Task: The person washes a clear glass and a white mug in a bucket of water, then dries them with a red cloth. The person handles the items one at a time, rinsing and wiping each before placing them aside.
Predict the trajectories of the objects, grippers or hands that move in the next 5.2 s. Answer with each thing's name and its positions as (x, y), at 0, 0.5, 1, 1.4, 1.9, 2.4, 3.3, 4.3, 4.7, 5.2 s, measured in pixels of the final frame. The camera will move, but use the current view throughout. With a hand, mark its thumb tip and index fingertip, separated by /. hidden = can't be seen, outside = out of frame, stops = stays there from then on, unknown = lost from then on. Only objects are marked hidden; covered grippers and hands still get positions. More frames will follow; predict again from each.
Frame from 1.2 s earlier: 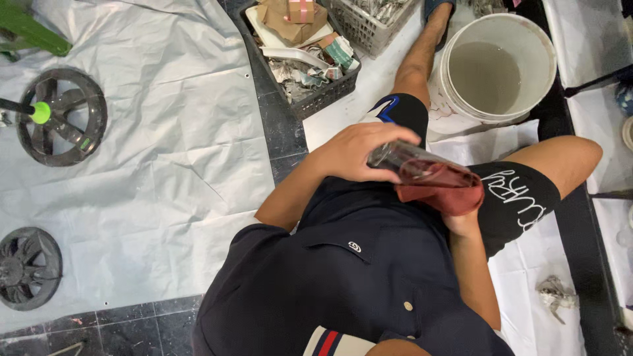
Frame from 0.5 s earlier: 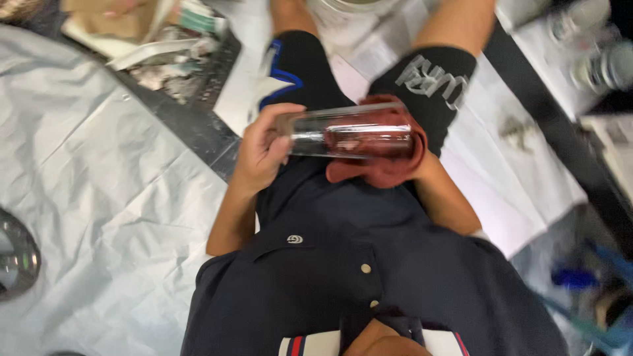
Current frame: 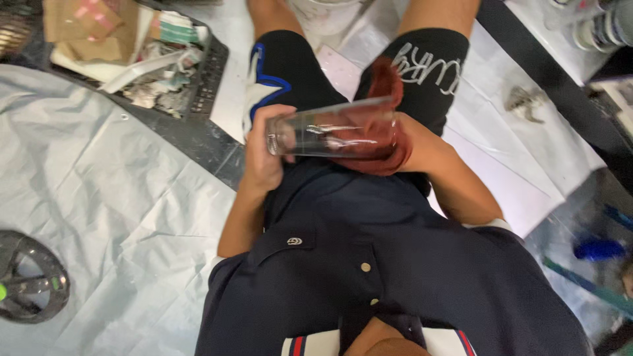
clear drinking glass: (331, 133) (334, 146) (301, 103) (293, 107) (308, 105) (294, 95) hidden hidden hidden (332, 107)
red cloth: (374, 133) (378, 143) (340, 113) (334, 130) (353, 125) (333, 119) (275, 120) (274, 141) (310, 127) (339, 146)
left hand: (288, 123)/(290, 107) (312, 182)/(302, 136) (262, 82)/(265, 57) (273, 108)/(255, 73) (310, 119)/(288, 71) (314, 116)/(296, 69) (309, 116)/(305, 74) (312, 156)/(327, 124) (321, 114)/(308, 88) (339, 144)/(351, 101)
right hand: (340, 159)/(327, 138) (346, 162)/(321, 131) (330, 125)/(312, 86) (320, 147)/(300, 108) (335, 112)/(309, 104) (320, 115)/(301, 92) (320, 188)/(261, 120) (330, 167)/(312, 100) (323, 167)/(311, 101) (355, 160)/(323, 114)

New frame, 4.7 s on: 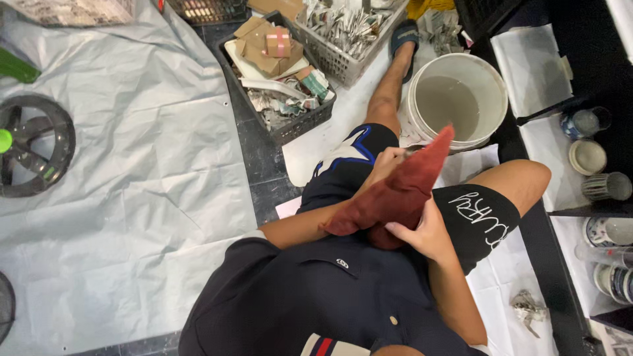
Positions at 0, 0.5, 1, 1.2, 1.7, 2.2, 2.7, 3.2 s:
clear drinking glass: hidden (436, 186) (428, 153) (434, 137) (448, 135) (409, 125) (461, 115) (436, 132)
red cloth: (398, 193) (402, 223) (401, 206) (402, 199) (433, 181) (411, 179) (488, 135) (458, 149)
left hand: (416, 188)/(416, 168) (426, 211)/(449, 191) (429, 167)/(451, 153) (437, 152)/(449, 137) (452, 151)/(460, 142) (400, 131)/(418, 119) (438, 102)/(440, 91) (419, 106)/(415, 116)
right hand: (389, 226)/(409, 178) (410, 240)/(402, 194) (412, 218)/(405, 177) (406, 203)/(407, 174) (412, 183)/(428, 147) (408, 180)/(390, 150) (488, 130)/(495, 117) (454, 147)/(474, 141)

